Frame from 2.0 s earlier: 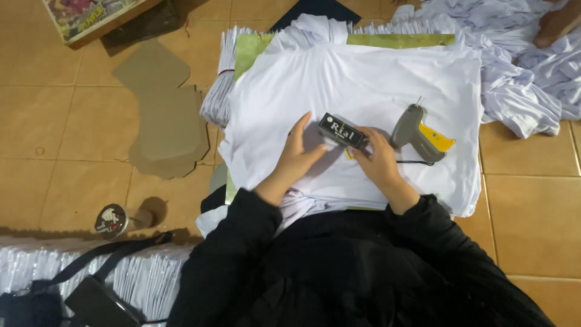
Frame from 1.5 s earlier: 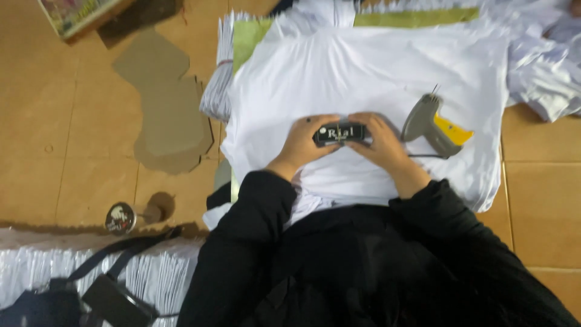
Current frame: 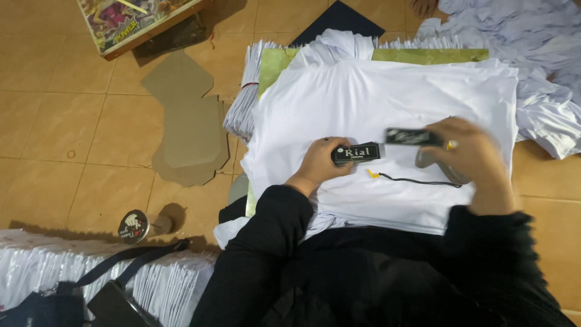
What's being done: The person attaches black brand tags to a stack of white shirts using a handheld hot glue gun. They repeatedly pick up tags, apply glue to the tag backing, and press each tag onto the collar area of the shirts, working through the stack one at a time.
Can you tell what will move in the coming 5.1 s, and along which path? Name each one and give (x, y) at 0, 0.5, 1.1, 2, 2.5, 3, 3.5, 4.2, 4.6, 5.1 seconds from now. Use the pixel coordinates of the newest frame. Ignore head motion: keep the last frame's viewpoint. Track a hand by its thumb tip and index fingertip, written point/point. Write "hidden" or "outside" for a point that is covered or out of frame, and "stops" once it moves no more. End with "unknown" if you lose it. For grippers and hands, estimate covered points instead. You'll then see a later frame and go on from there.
thick stack of black brand tags: (356, 153) (361, 154) (358, 162) (572, 214) (520, 262) hidden hidden (524, 257) stops
small fanned bunch of black brand tags: (410, 137) (365, 117) (364, 123) (364, 123) (364, 125) (361, 128) stops
black brand tag with white back: hidden hidden hidden hidden hidden (334, 148) (304, 195) (296, 141) (340, 141) (361, 132)
left hand: (350, 163)/(350, 145) (357, 168)/(360, 144) (342, 149)/(346, 134) (336, 137)/(341, 134) (358, 134)/(340, 120) (325, 148)/(325, 132) (293, 198)/(292, 182) (251, 163)/(243, 158) (258, 152)/(251, 148) (330, 192)/(329, 184)
right hand: (424, 149)/(428, 128) (372, 134)/(384, 112) (359, 176)/(364, 152) (567, 216)/(575, 224) (549, 241)/(579, 261) (531, 176)/(552, 162) (312, 196)/(309, 188) (306, 146)/(305, 146) (348, 145)/(349, 142) (363, 143)/(363, 136)

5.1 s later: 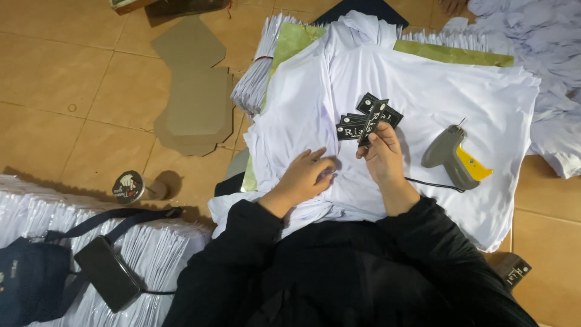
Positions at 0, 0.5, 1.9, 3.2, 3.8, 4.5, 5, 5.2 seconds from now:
black brand tag with white back: (373, 123) (386, 138) (399, 130) (430, 180) (428, 178) (421, 169) (347, 92) (384, 93)
stack of white shirts: (390, 134) (392, 133) (383, 131) (397, 134) (399, 135) stops
left hand: (333, 178)/(333, 171) (337, 127)/(327, 100) (247, 136)/(253, 134) (282, 131)/(290, 142) (294, 141)/(276, 132) (368, 193)/(378, 171) (349, 183)/(355, 165) (303, 153)/(299, 149)
right hand: (373, 133)/(374, 127) (393, 133)/(374, 141) (405, 123)/(378, 126) (424, 172)/(399, 178) (424, 169)/(400, 173) (396, 163)/(397, 173) (346, 102)/(356, 89) (371, 101)/(381, 96)

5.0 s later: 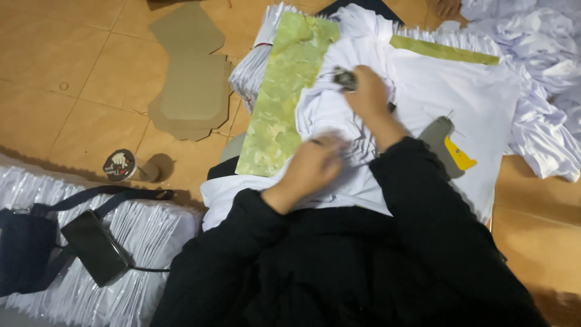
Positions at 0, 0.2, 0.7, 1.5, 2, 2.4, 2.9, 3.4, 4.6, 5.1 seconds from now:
black brand tag with white back: (345, 79) (380, 82) (401, 78) (340, 113) (402, 85) (379, 90) (373, 88) (373, 108) (374, 134) (352, 126)
stack of white shirts: (392, 127) (394, 126) (390, 126) (400, 120) (401, 121) (401, 125) (396, 128) (402, 134) (403, 125) (400, 124)
left hand: (343, 162)/(350, 146) (300, 135)/(296, 132) (289, 122)/(295, 124) (366, 163)/(370, 151) (344, 188)/(356, 147) (322, 171)/(330, 138) (308, 171)/(328, 156) (346, 190)/(343, 165) (363, 163)/(372, 96) (352, 135)/(351, 120)
right hand: (343, 89)/(353, 76) (367, 89)/(377, 85) (376, 89)/(389, 91) (341, 120)/(342, 101) (401, 90)/(405, 85) (375, 97)/(380, 94) (373, 90)/(374, 89) (386, 106)/(385, 105) (369, 146)/(372, 146) (349, 136)/(349, 137)

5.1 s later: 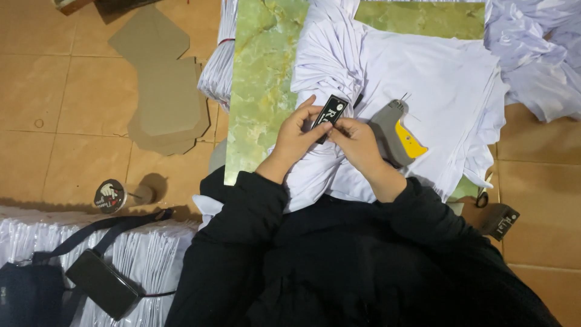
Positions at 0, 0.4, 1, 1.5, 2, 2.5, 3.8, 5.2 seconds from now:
black brand tag with white back: (329, 118) (306, 120) (312, 120) (316, 123) (319, 119) stops
left hand: (330, 127)/(326, 112) (297, 120)/(300, 107) (313, 119)/(312, 111) (313, 122)/(317, 109) (311, 122)/(319, 107) (311, 122)/(325, 111) (317, 117)/(326, 110) (314, 123)/(327, 117)
right hand: (329, 128)/(329, 129) (337, 125)/(340, 113) (340, 120)/(342, 121) (346, 115)/(347, 120) (364, 113)/(362, 115) (362, 112)/(362, 115) (332, 123)/(350, 112) (333, 118)/(352, 103)

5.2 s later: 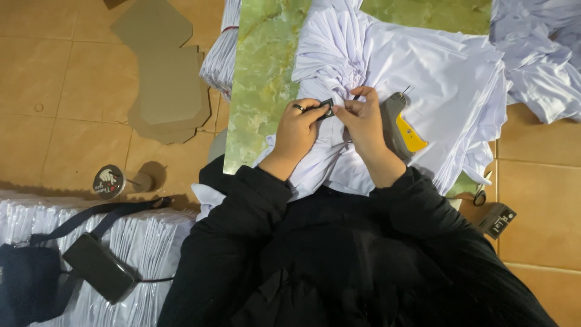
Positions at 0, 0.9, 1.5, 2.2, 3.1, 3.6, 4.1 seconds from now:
black brand tag with white back: (323, 110) (305, 115) (323, 107) (312, 108) (321, 110) stops
left hand: (314, 113)/(328, 108) (321, 114)/(327, 99) (325, 118)/(325, 106) (323, 121)/(327, 107) (322, 111)/(342, 83) (328, 107)/(325, 97) (329, 109)/(325, 102)
right hand: (334, 109)/(353, 94) (331, 114)/(351, 101) (335, 106)/(351, 96) (343, 100)/(348, 100) (330, 110)/(346, 96) (331, 111)/(345, 100) (337, 108)/(358, 99)

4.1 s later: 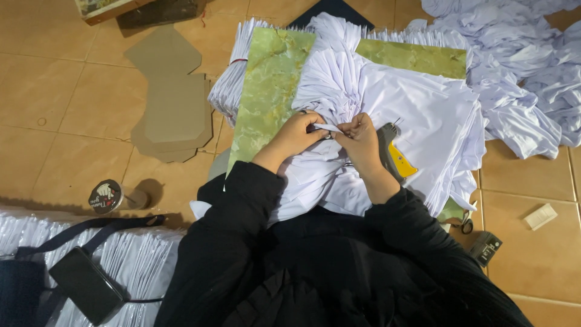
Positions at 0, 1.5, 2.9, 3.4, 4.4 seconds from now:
gray and yellow tag gun: (393, 153) (369, 159) (342, 165) stops
left hand: (327, 133)/(324, 126) (331, 135)/(333, 134) (326, 139)/(340, 130) (324, 136)/(333, 133) (328, 135)/(337, 128)
right hand: (335, 133)/(354, 126) (354, 175)/(355, 160) (351, 174)/(355, 154) (359, 172)/(355, 152) (347, 173)/(353, 152)

